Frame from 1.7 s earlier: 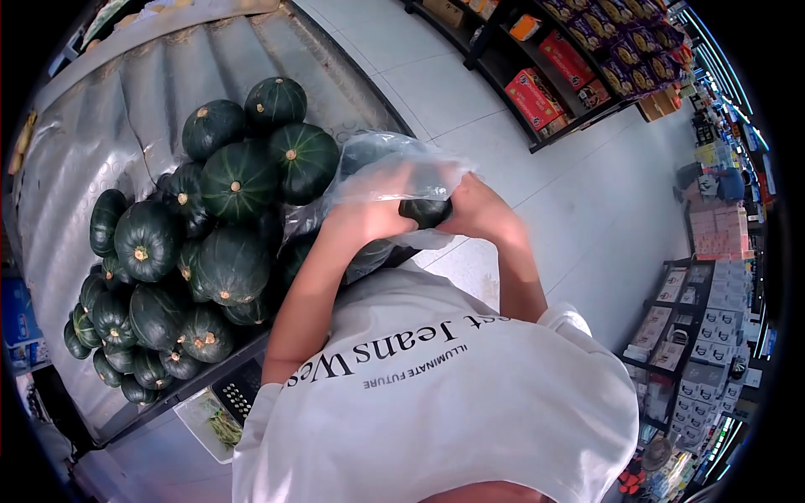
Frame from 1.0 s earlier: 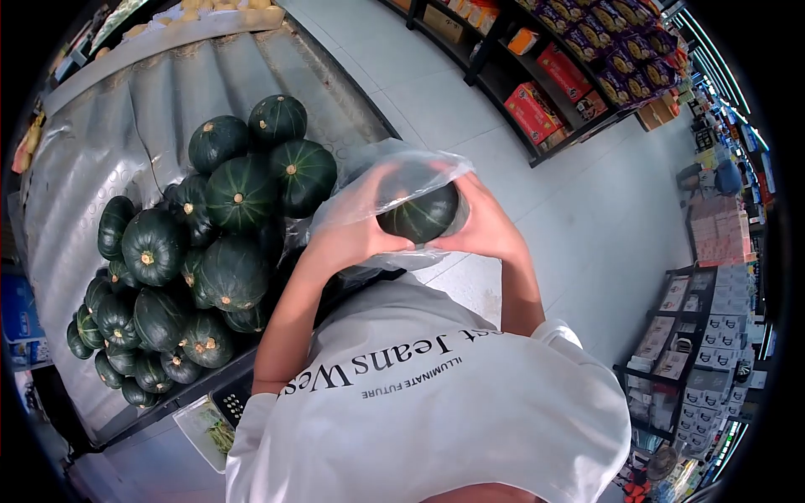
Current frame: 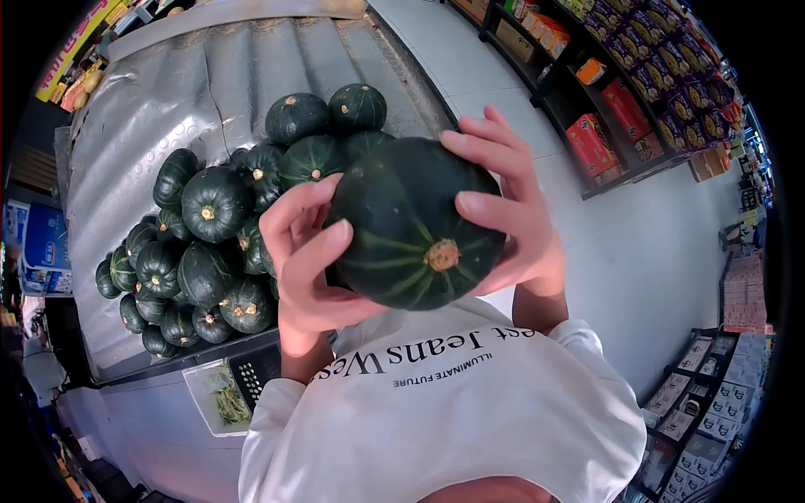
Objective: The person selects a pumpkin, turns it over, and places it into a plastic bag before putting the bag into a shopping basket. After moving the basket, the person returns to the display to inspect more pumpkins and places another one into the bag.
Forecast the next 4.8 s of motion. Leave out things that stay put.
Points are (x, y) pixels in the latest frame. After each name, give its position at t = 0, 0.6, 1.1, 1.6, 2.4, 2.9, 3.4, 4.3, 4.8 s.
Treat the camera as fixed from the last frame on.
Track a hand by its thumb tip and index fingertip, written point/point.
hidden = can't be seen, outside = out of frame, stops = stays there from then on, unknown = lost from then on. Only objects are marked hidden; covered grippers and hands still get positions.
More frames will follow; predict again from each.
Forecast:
dark green striped pumpkin: (416, 224) (399, 216) (391, 222) (390, 221) (386, 219) (383, 219) (385, 213) (375, 195) (376, 195)
left hand: (416, 276)/(353, 225) (387, 263)/(363, 203) (385, 271)/(345, 205) (387, 268)/(346, 200) (387, 269)/(343, 198) (388, 271)/(340, 196) (389, 269)/(329, 183) (349, 236)/(322, 175) (337, 226)/(324, 177)
right hand: (438, 279)/(437, 198) (416, 264)/(410, 182) (410, 278)/(416, 179) unknown

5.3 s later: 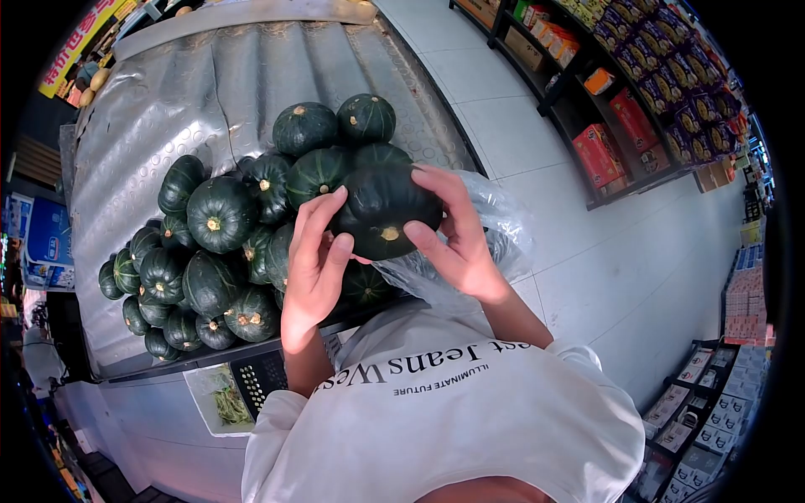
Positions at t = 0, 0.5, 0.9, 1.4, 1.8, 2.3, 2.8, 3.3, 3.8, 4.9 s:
dark green striped pumpkin: (386, 211) (386, 214) (390, 222) (389, 226) (388, 228) (365, 226) (292, 223) (253, 258) (267, 255) (280, 237)
left hand: (349, 239)/(341, 191) (388, 270)/(340, 186) (396, 282)/(349, 187) (395, 284)/(346, 188) (394, 288)/(346, 192) (384, 287)/(315, 195) (318, 263)/(273, 216) (271, 262)/(282, 265) (277, 266)/(281, 270) (326, 285)/(208, 224)
right hand: (408, 231)/(415, 175) (407, 240)/(416, 171) (406, 257)/(414, 173) (407, 282)/(411, 172) (408, 284)/(410, 173) (392, 286)/(389, 167) (335, 249)/(285, 200) (298, 252)/(225, 242) (307, 261)/(238, 237) (296, 244)/(287, 163)

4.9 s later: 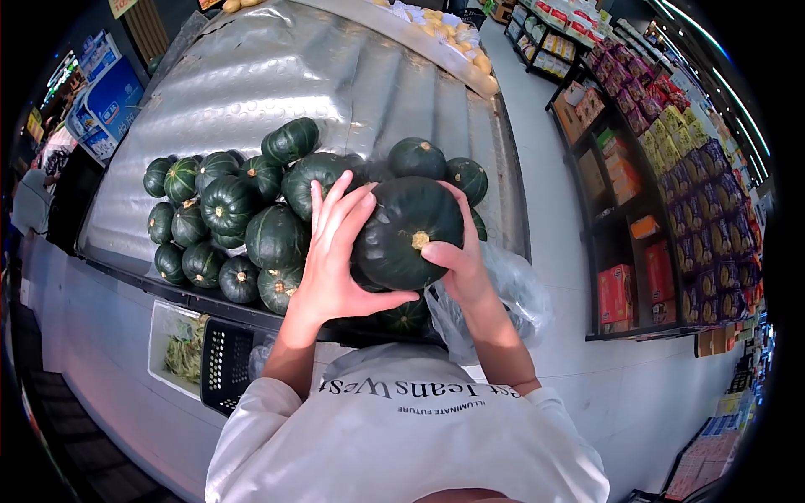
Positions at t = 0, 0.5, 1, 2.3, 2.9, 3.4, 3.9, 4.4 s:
dark green striped pumpkin: (407, 234) (408, 232) (399, 248) (407, 265) (415, 258) (412, 267) (413, 274) (411, 259)
left hand: (411, 290)/(375, 189) (415, 287)/(373, 190) (388, 272)/(389, 245) (410, 304)/(386, 252) (430, 312)/(353, 214) (408, 313)/(369, 215) (374, 291)/(380, 226) (383, 296)/(369, 230)
right hand: (423, 246)/(430, 184) (431, 234)/(421, 195) (407, 283)/(414, 196) (408, 298)/(420, 209) (415, 289)/(441, 202) (414, 295)/(445, 195) (414, 301)/(438, 207) (427, 281)/(461, 235)

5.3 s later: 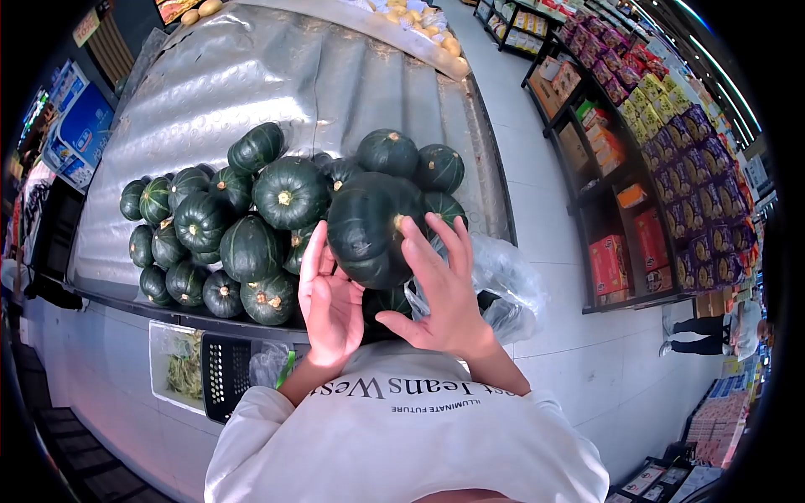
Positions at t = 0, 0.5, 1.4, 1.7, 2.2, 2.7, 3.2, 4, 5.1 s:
dark green striped pumpkin: (377, 230) (379, 238) (385, 231) (371, 248) (371, 223) (334, 113) (321, 132) (317, 131) (330, 134)
clear plastic bag: (491, 289) (491, 289) (491, 289) (491, 289) (491, 289) (491, 289) (491, 289) (491, 289) (502, 276)
left hand: (315, 278)/(323, 222) (335, 281)/(339, 231) (327, 284)/(333, 232) (359, 292)/(349, 252) (341, 266)/(327, 204) (321, 173)/(298, 114) (330, 167)/(307, 120) (326, 171)/(321, 140) (465, 314)/(478, 288)
right hand: (379, 316)/(399, 240) (370, 316)/(395, 244) (375, 304)/(411, 225) (349, 323)/(356, 275) (372, 275)/(353, 225) (324, 108)/(347, 85) (311, 112)/(305, 121) (323, 125)/(320, 107) (495, 306)/(492, 288)

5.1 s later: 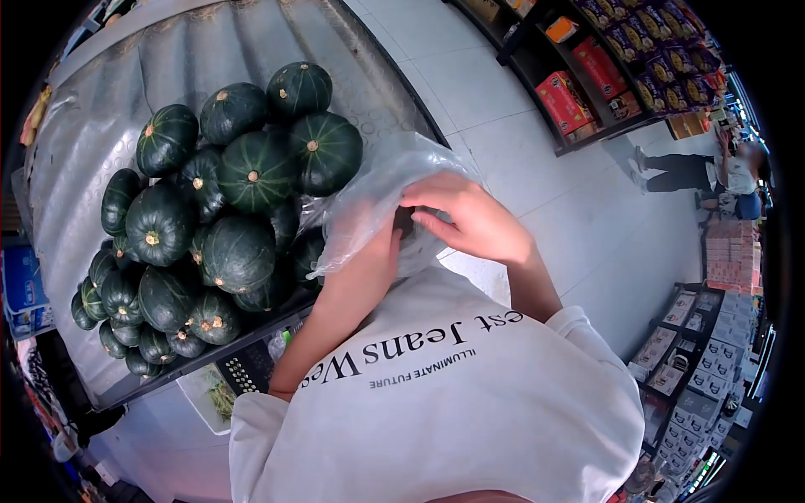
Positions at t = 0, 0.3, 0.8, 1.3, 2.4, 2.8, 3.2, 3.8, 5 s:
dark green pumpkin with a tan scar: (400, 223) (383, 230) (381, 233) (382, 230) (346, 236) (337, 236) (341, 230) (391, 194) (315, 213)
clear plastic bag: (390, 195) (365, 228) stops
left hand: (395, 239)/(393, 203) (386, 264)/(370, 201) (381, 269)/(371, 195) (372, 275)/(355, 189) (304, 263)/(321, 219) (306, 271)/(306, 217) (292, 285)/(294, 222) (391, 287)/(388, 260) (341, 267)/(227, 250)
right hand: (421, 219)/(406, 200) (404, 233)/(383, 195) (387, 259)/(370, 192) (389, 269)/(388, 190) (359, 287)/(371, 225) (356, 284)/(355, 246) (355, 282)/(370, 232) (466, 181)/(415, 142) (436, 275)/(410, 170)

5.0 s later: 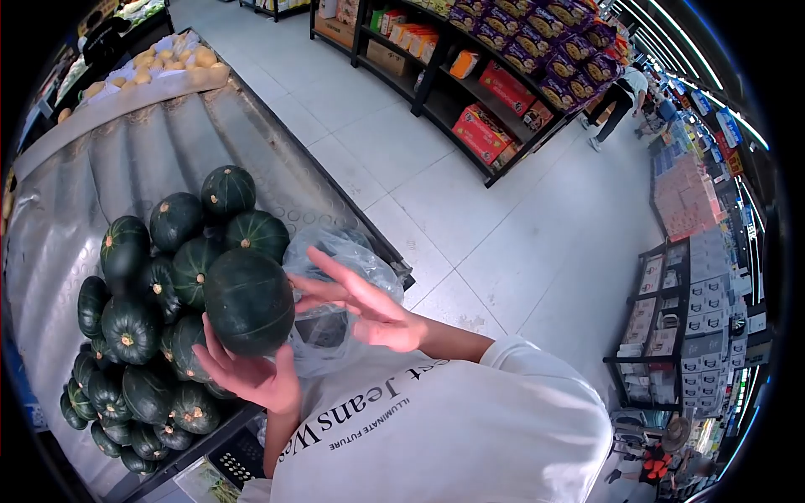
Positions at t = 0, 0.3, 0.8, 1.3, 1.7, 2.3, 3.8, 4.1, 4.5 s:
dark green pumpkin with a tan scar: (249, 302) (255, 301) (294, 300) (297, 305) (284, 311) (253, 305) (262, 294) (281, 297) (285, 295)
left hand: (282, 342)/(189, 341) (292, 344)/(203, 361) (312, 346)/(295, 356) (324, 348)/(327, 364) (313, 340)/(293, 351) (303, 339)/(216, 335) (274, 359)/(215, 322) (255, 377)/(243, 304) (241, 369)/(251, 302)
right hand: (354, 331)/(315, 252) (348, 350)/(314, 255) (333, 357)/(330, 233) (335, 361)/(326, 240) (339, 347)/(319, 242) (333, 355)/(311, 258) (310, 363)/(302, 269) (309, 366)/(290, 281) (306, 361)/(285, 276)

